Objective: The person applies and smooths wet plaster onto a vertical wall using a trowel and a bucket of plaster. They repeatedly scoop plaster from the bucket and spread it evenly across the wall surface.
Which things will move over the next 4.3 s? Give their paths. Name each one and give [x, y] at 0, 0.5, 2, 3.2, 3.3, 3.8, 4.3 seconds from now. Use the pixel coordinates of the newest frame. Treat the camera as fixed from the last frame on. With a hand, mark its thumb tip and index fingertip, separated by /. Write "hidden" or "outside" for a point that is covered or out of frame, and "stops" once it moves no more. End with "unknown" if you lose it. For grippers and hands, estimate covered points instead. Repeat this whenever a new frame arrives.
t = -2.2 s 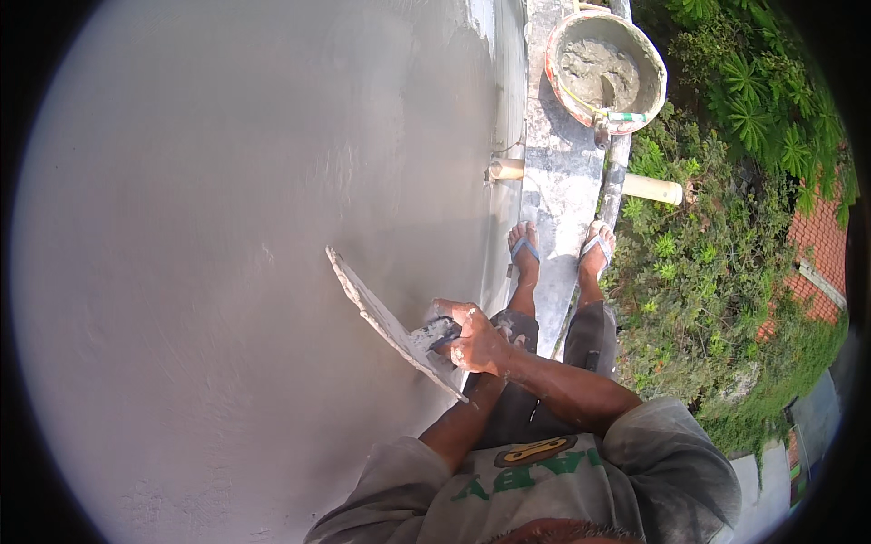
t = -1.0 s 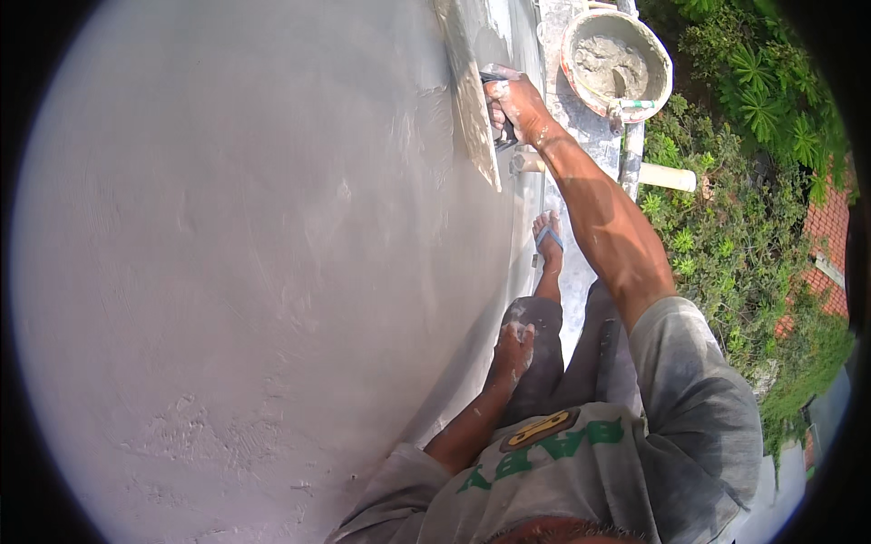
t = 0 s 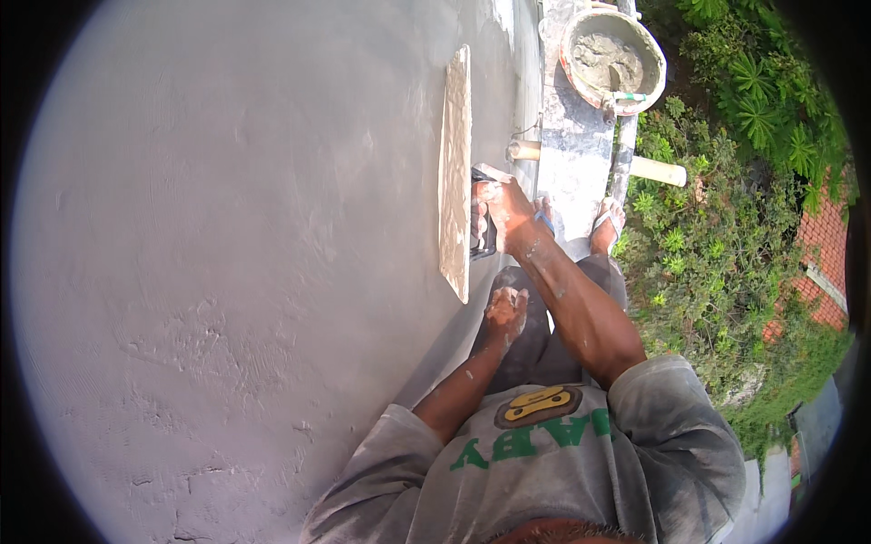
rectangular steel plastering trowel: [457, 177] [460, 183] [446, 62] [428, 181] [387, 236] [397, 147] [426, 76]
right hand: [473, 193]/[466, 175] [470, 228]/[463, 215] [471, 81]/[464, 76] [456, 216]/[450, 204] [435, 270]/[429, 253] [427, 184]/[431, 176] [452, 95]/[446, 87]

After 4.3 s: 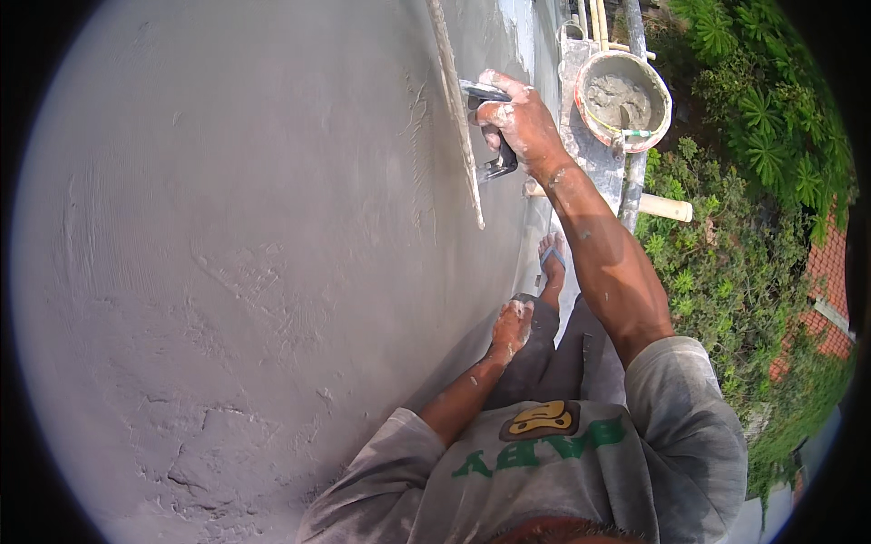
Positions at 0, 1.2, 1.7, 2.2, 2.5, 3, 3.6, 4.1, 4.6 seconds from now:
rectangular steel plastering trowel: [460, 109] [417, 146] [576, 183] [554, 233] [559, 244] [567, 234] [567, 223] [553, 214] [550, 166]
pointed scooping trowel: [622, 133] [622, 133] [622, 133] [622, 133] [622, 133] [620, 136] [628, 87] [621, 134] [617, 138]
wire bucket handle with green grip: [637, 132] [637, 132] [637, 132] [637, 132] [634, 93] hidden hidden hidden hidden
left hand: [531, 306]/[520, 313] [541, 316]/[531, 321] [549, 267]/[552, 268] [544, 239]/[563, 236] [542, 230]/[560, 227] [549, 222]/[566, 219] [550, 229]/[567, 227] [538, 227]/[554, 223] [549, 188]/[550, 178]
right hand: [480, 126]/[475, 119] [460, 179]/[466, 172] [587, 178]/[572, 175] [583, 225]/[577, 217] [650, 131]/[641, 120] [614, 156]/[624, 156] [647, 107]/[647, 104] [634, 156]/[638, 152] [628, 176]/[631, 172]

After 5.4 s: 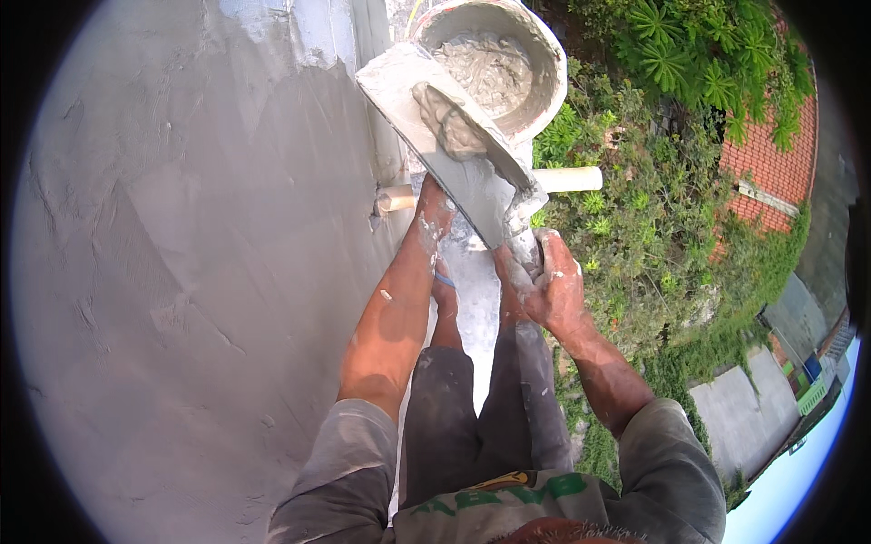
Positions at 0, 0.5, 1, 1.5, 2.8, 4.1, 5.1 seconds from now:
rectangular steel plastering trowel: [449, 143] [448, 159] [434, 178] [433, 175] [170, 216] [217, 342] [263, 176]
pointed scooping trowel: [487, 156] [501, 145] [504, 96] [497, 93] stops
left hand: [458, 162]/[463, 152] [449, 180]/[460, 169] [438, 197]/[450, 185] [434, 183]/[445, 171] [461, 360]/[459, 355] [468, 353]/[450, 345] [472, 352]/[454, 346]
right hand: [518, 264]/[534, 225] [521, 277]/[537, 230] [514, 129]/[526, 112] [470, 191]/[454, 190] [259, 254]/[260, 223] [313, 347]/[299, 332] [314, 192]/[315, 184]

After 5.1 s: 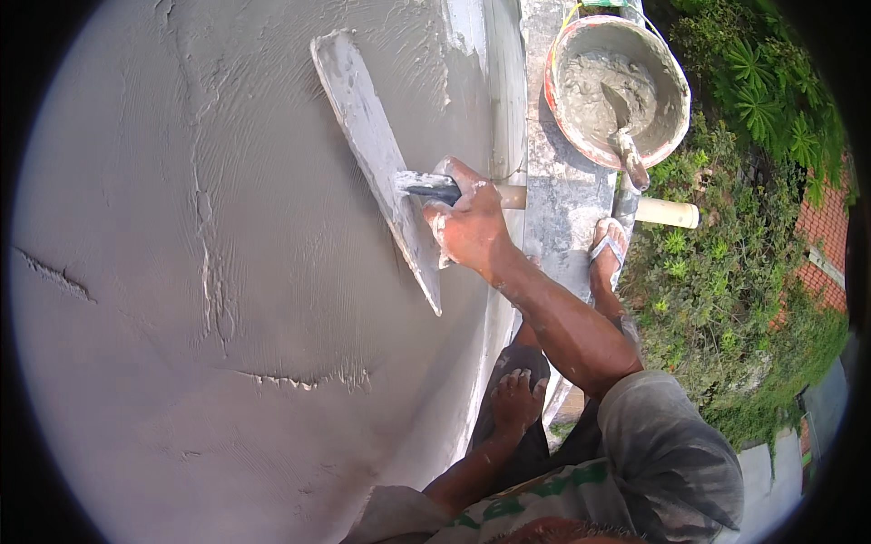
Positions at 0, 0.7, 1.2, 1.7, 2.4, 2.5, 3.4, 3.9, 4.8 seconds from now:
rectangular steel plastering trowel: [381, 170] [454, 83] [300, 249] [454, 270] [434, 242] [413, 287] [507, 200] [473, 137] [333, 366]
left hand: [543, 383]/[526, 373] [540, 380]/[524, 370] [532, 381]/[515, 366] [527, 381]/[509, 362] [530, 378]/[510, 359] [526, 376]/[506, 357] [520, 404]/[509, 389] [531, 403]/[524, 395] [505, 387]/[499, 376]
right hand: [436, 200]/[438, 190] [472, 80]/[465, 80] [407, 286]/[407, 266] [469, 297]/[453, 283] [458, 255]/[449, 246] [439, 318]/[435, 303] [516, 200]/[507, 208] [486, 142]/[491, 148] [371, 419]/[348, 358]

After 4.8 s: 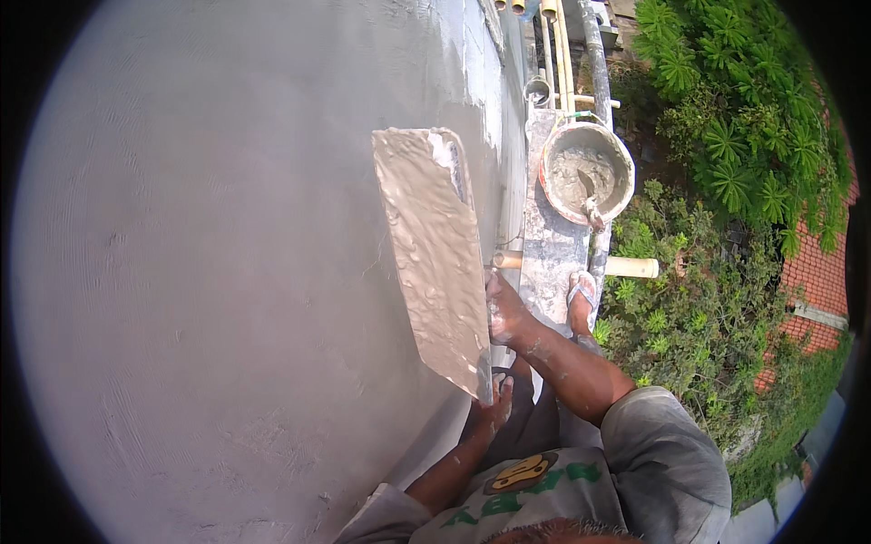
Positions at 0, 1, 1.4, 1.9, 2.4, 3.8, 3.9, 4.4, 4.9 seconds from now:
rectangular steel plastering trowel: [435, 258] [450, 188] [473, 86] [417, 186] [493, 143] [462, 111] [453, 125] [380, 369] [503, 196]
left hand: [504, 386]/[499, 379] [506, 384]/[500, 390] [510, 396]/[509, 399] [500, 398]/[499, 409] [502, 386]/[503, 398] [508, 377]/[510, 389] [507, 376]/[508, 388] [506, 373]/[502, 375] [501, 381]/[496, 383]
right hand: [450, 290]/[441, 260] [466, 226]/[466, 216] [477, 60]/[477, 70] [459, 217]/[461, 207] [496, 154]/[491, 152] [475, 107]/[473, 108] [469, 126]/[467, 126] [439, 357]/[434, 334] [509, 201]/[509, 203]

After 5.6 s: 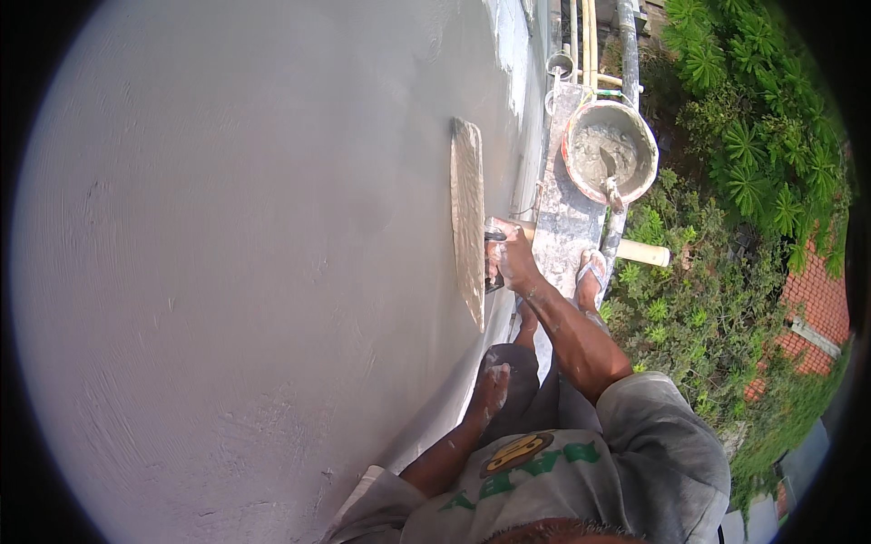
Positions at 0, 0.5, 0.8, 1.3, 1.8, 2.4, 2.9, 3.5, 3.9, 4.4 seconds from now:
rectangular steel plastering trowel: [470, 220] [405, 356] [480, 178] [414, 296] [280, 392] [377, 87] [376, 359] [378, 460] [205, 491] [295, 248]
left hand: [505, 367]/[503, 376] [489, 356]/[485, 359] [486, 361]/[481, 364] [486, 347]/[491, 346] [495, 319]/[495, 317] [493, 352]/[501, 352] [462, 412]/[469, 410] [462, 405]/[469, 397] [459, 399]/[470, 393] [450, 414]/[461, 403]
right hand: [485, 245]/[476, 235] [431, 384]/[424, 352] [495, 189]/[490, 188] [431, 329]/[423, 314] [321, 440]/[326, 423] [429, 115]/[413, 88] [423, 397]/[412, 392] [393, 476]/[387, 463] [212, 510]/[212, 510] [329, 253]/[317, 231]

